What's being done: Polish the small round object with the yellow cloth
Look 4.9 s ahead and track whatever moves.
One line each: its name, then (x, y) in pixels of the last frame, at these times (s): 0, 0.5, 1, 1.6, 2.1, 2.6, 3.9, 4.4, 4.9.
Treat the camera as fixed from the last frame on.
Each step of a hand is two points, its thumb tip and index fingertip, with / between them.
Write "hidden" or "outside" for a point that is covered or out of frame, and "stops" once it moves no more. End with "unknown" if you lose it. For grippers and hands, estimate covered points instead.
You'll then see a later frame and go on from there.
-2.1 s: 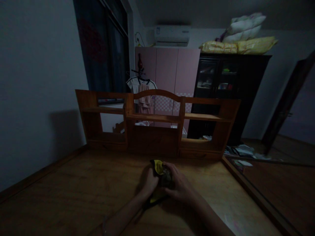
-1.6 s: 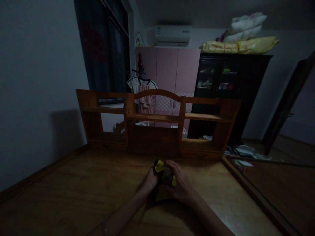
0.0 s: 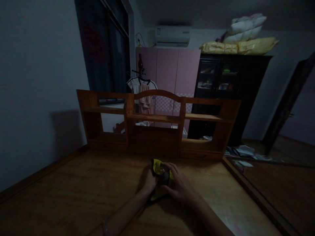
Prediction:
small round shiny jar: (165, 176) (167, 177) (169, 174) (167, 178) (167, 178) (166, 177) (169, 176) (170, 177) (171, 179)
yellow and dark gray cloth: hidden (157, 177) (161, 184) (159, 178) (158, 178) (158, 178) hidden hidden hidden
right hand: (166, 187)/(166, 164) (168, 187)/(166, 164) (172, 179)/(169, 162) (164, 190)/(166, 163) (164, 191)/(165, 164) (165, 188)/(166, 163) (168, 185)/(168, 164) (168, 187)/(169, 163) (167, 189)/(170, 164)

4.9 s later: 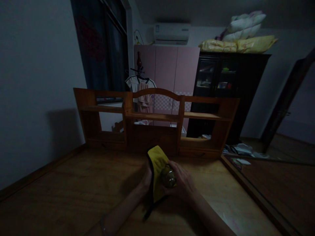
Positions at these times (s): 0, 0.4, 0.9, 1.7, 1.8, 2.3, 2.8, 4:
small round shiny jar: (169, 178) (172, 171) (171, 175) (167, 175) stops
yellow and dark gray cloth: hidden (161, 179) (159, 185) (158, 196) (158, 195) (160, 193) hidden (161, 190)
right hand: (165, 187)/(169, 163) (169, 180)/(176, 159) (165, 184)/(170, 161) (163, 187)/(165, 162) (163, 188)/(165, 162) (165, 184)/(165, 163) (168, 181)/(164, 164) (167, 183)/(165, 162)

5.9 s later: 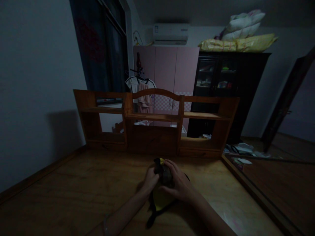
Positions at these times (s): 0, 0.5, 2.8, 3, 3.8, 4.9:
yellow and dark gray cloth: (159, 192) (160, 186) (162, 190) (160, 192) (160, 189) (159, 175)
left hand: (163, 173)/(165, 169) (164, 172)/(165, 164) (166, 173)/(168, 168) (167, 171)/(167, 168) (166, 172)/(164, 164) (159, 165)/(161, 163)
right hand: (164, 188)/(165, 163) (166, 184)/(163, 165) (167, 180)/(166, 162) (166, 182)/(165, 163) (164, 187)/(165, 163) (165, 183)/(168, 160)

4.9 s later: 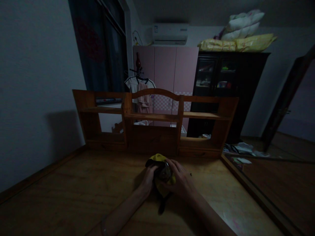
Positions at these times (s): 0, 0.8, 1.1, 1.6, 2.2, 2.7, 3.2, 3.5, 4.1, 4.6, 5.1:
small round shiny jar: (165, 172) (169, 173) (171, 173) (171, 173) (171, 176) (172, 175) (172, 174) (171, 175) (170, 172) (181, 163) (182, 167)
yellow and dark gray cloth: (158, 175) (158, 172) (159, 171) (162, 169) (165, 168) (165, 169) (159, 170) (160, 168) (160, 167) (166, 144) (176, 147)
left hand: (158, 165)/(161, 163) (160, 164)/(161, 163) (164, 166)/(168, 163) (162, 165)/(163, 162) (161, 166)/(165, 157) (167, 169)/(164, 153) (156, 162)/(152, 157) (161, 165)/(161, 155) (165, 165)/(165, 160) (181, 162)/(188, 160) (177, 153)/(179, 159)
right hand: (165, 182)/(167, 160) (168, 182)/(169, 161) (169, 180)/(170, 160) (166, 183)/(170, 161) (168, 185)/(168, 161) (168, 187)/(169, 163) (168, 181)/(171, 160) (169, 183)/(169, 162) (166, 182)/(170, 159) (171, 169)/(179, 151) (173, 167)/(178, 153)

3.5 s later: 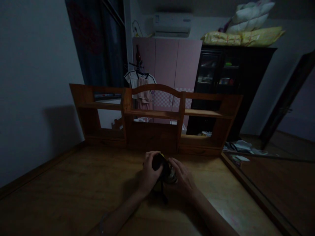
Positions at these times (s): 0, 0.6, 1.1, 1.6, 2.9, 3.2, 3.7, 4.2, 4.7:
small round shiny jar: (171, 174) (170, 171) (181, 162) (182, 166) (187, 164) stops
yellow and dark gray cloth: (160, 167) (161, 165) (167, 143) (178, 146) (180, 152) stops
left hand: (161, 163)/(161, 154) (165, 163)/(165, 159) (182, 162)/(190, 160) (179, 153)/(180, 159) (182, 167)/(189, 159) (181, 168)/(189, 162) (182, 167)/(185, 160) (181, 166)/(185, 166) (187, 168)/(187, 161)
right hand: (169, 182)/(170, 160) (166, 180)/(170, 158) (171, 167)/(180, 150) (174, 165)/(179, 152) (181, 166)/(189, 152) (180, 165)/(190, 151) (181, 164)/(186, 151) (181, 166)/(187, 151) (182, 165)/(189, 150)

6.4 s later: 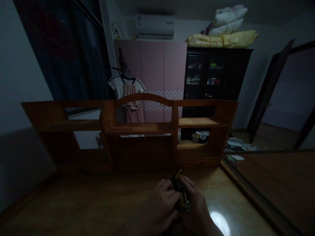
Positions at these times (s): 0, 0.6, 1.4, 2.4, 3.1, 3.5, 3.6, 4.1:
small round shiny jar: (184, 197) (185, 194) (183, 195) (184, 189) stops
yellow and dark gray cloth: (177, 186) (176, 185) (171, 185) (173, 184) (169, 184) stops
left hand: (177, 211)/(180, 207) (179, 209)/(186, 203) (179, 210)/(183, 202) (186, 209)/(185, 205) (183, 196)/(183, 201) (185, 199)/(180, 201) (184, 198)/(181, 201) (182, 211)/(183, 209)
right hand: (181, 200)/(182, 180) (181, 196)/(185, 176) (184, 197)/(183, 179) (189, 190)/(186, 176) (186, 192)/(186, 176) stops

